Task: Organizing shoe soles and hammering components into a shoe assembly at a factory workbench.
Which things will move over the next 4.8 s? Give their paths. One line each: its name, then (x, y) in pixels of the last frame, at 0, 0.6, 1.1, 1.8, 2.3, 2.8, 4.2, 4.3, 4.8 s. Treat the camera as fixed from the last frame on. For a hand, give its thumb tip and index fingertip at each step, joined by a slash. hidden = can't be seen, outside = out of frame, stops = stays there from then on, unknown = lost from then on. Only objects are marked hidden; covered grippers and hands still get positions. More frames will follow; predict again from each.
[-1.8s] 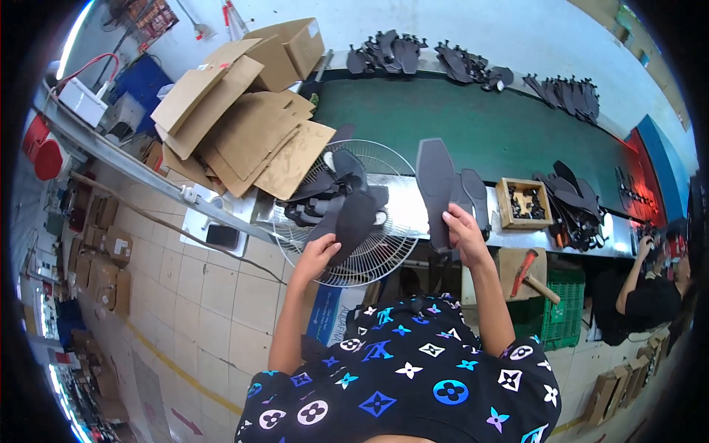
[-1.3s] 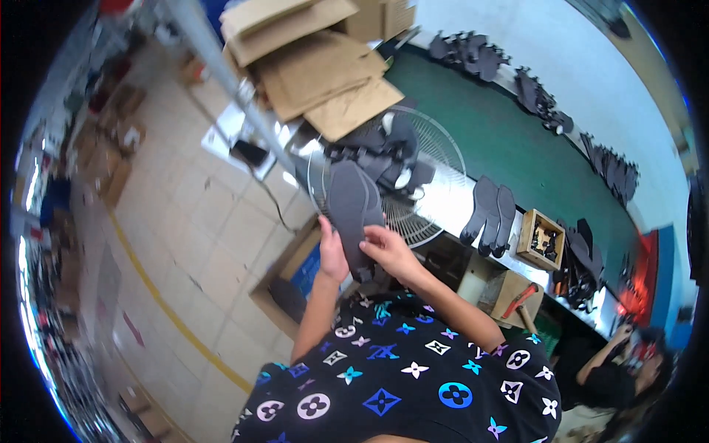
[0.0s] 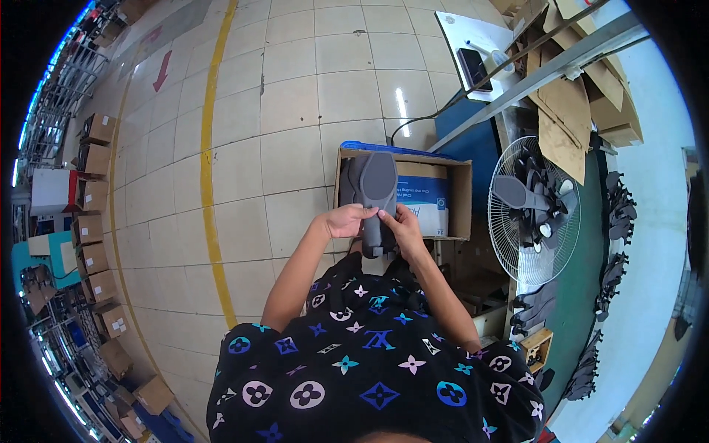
dark grey shoe sole: (518, 194) (518, 194) (518, 194) (525, 196) (512, 190) (553, 246) (411, 204) (405, 200) (383, 192)
left hand: (373, 203)/(387, 213) (290, 283)/(298, 280) (304, 243)/(306, 241) (497, 185)/(500, 170) (515, 158)/(510, 152) (537, 256)/(534, 255) (362, 217)/(365, 218) (331, 237)/(337, 238) (323, 255)/(321, 255)
right hand: (384, 210)/(382, 207) (375, 199)/(381, 195) (399, 224)/(400, 217) (553, 218)/(553, 221) (577, 233)/(573, 228) (544, 286)/(546, 290) (414, 202)/(411, 204) (405, 197)/(402, 199) (383, 195)/(391, 194)

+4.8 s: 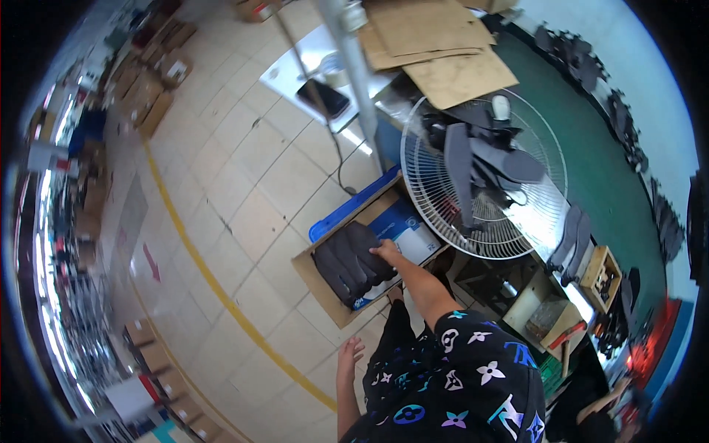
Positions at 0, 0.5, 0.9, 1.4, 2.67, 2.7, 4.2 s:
dark grey shoe sole: (459, 172) (459, 172) (480, 164) (441, 200) hidden hidden hidden
dark grey shoe sole: (567, 236) (567, 236) (572, 242) (453, 191) hidden hidden hidden
dark grey shoe sole: (507, 163) (507, 163) (507, 163) (507, 163) (507, 163) (507, 163) (563, 317)
left hand: (350, 339)/(352, 337) (444, 193)/(437, 188) (467, 183)/(466, 174) (436, 212)/(444, 197) (382, 200)/(387, 198) (411, 182)/(415, 179) (496, 181)/(473, 164)
right hand: (371, 250)/(378, 242) (548, 244)/(539, 246) (555, 243)/(563, 245) (472, 220)/(462, 202) (479, 224)/(475, 224) (506, 198)/(511, 194) (577, 277)/(570, 270)

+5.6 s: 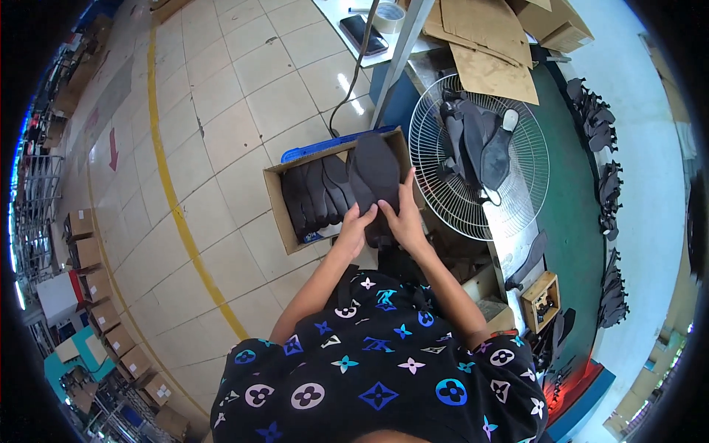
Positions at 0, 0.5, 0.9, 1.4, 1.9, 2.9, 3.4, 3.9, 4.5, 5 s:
dark grey shoe sole: (361, 186) (359, 183) (376, 181) hidden hidden hidden hidden hidden hidden hidden
dark grey shoe sole: hidden hidden hidden hidden hidden (494, 154) (552, 195) (514, 212) (485, 148) (459, 152)
dark grey shoe sole: hidden hidden hidden hidden hidden (467, 128) (474, 150) (479, 144) (495, 180) (474, 174)
left hand: (377, 206)/(379, 195) (356, 220)/(353, 206) (287, 319)/(280, 313) (279, 277)/(269, 273) (433, 58)/(424, 56) (452, 139)/(472, 119) (487, 121)/(488, 118) (480, 135)/(485, 145) (474, 126)/(494, 160) (467, 147)/(480, 157)
right hand: (386, 198)/(399, 175) (385, 183)/(381, 181) (394, 179)/(398, 173) (387, 198)/(392, 192) (455, 260)/(452, 275) (487, 176)/(492, 184) (557, 219)/(560, 221) (565, 214)/(563, 212) (520, 125)/(530, 108) (489, 119)/(502, 97)

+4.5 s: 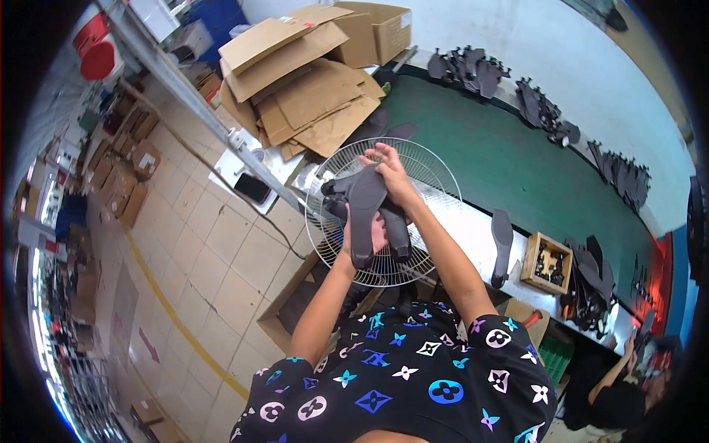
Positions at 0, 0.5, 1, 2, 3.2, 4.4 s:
dark grey shoe sole: (364, 210) (344, 233) (322, 326) (321, 302) hidden hidden
dark grey shoe sole: (392, 225) (367, 238) (330, 331) (317, 305) hidden hidden
dark grey shoe sole: hidden hidden hidden hidden (425, 192) (280, 293)
left hand: (344, 203)/(377, 213) (342, 228)/(365, 221) (325, 323)/(333, 321) (333, 415)/(338, 412) (346, 225)/(352, 216) (256, 291)/(287, 265)
right hand: (374, 167)/(375, 144) (346, 190)/(340, 166) (316, 308)/(292, 287) (320, 320)/(326, 318) (430, 229)/(431, 223) (306, 320)/(314, 314)

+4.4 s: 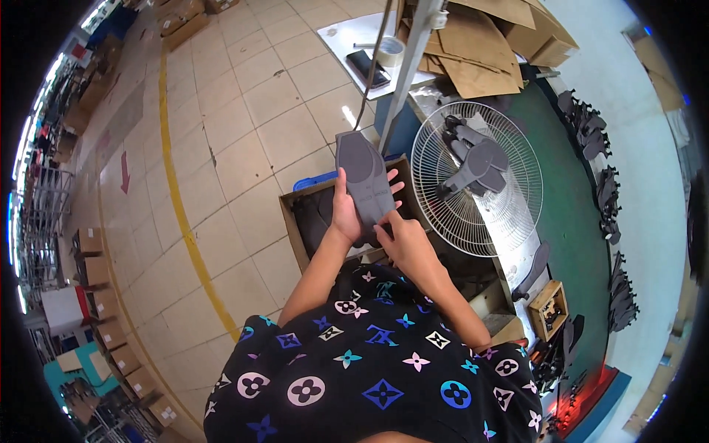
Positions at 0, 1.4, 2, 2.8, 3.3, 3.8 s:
dark grey shoe sole: (364, 186) (336, 224) hidden hidden hidden hidden
dark grey shoe sole: (471, 168) (471, 168) (471, 165) (530, 268) (522, 247) (525, 227)
bunch of dark shoe soles: (479, 150) (479, 150) (479, 150) (465, 169) (459, 181) (466, 169)
left hand: (338, 168)/(383, 163) (299, 322)/(300, 317) (422, 161)/(428, 159) (437, 174)/(435, 146) (433, 194)/(430, 184) (444, 178)/(442, 166)
right hand: (379, 230)/(389, 229) (339, 227)/(347, 226) (449, 176)/(478, 170) (529, 279)/(524, 270) (521, 260)/(515, 264) (518, 217)/(519, 211)

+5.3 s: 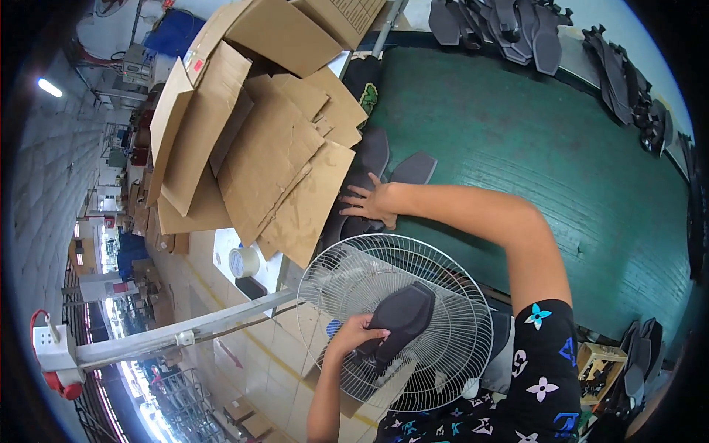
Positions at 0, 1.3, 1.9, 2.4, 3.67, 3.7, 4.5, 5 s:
bunch of dark shoe soles: (399, 319) (416, 314) (400, 337) (388, 355) (406, 363) (409, 363) (440, 370) (402, 436)
dark soles with white heel: (401, 179) (483, 143) (421, 334) (401, 299) (408, 316) stops
dark sole with white heel: (363, 166) (363, 166) hidden hidden (353, 71) (335, 80) (334, 316) (385, 352)
left hand: (388, 332)/(388, 330) (398, 326)/(391, 319) (370, 185)/(386, 175) (348, 183)/(361, 168) (300, 79)/(295, 65) (263, 96)/(262, 81) (295, 312)/(299, 295) (337, 365)/(365, 340)
right hand: (397, 224)/(344, 214) (521, 157)/(499, 134) (401, 356)/(427, 317) (393, 328)/(409, 297) (416, 350)/(433, 328) (418, 349)/(435, 328) (485, 328)/(479, 331) (402, 371)/(402, 357)

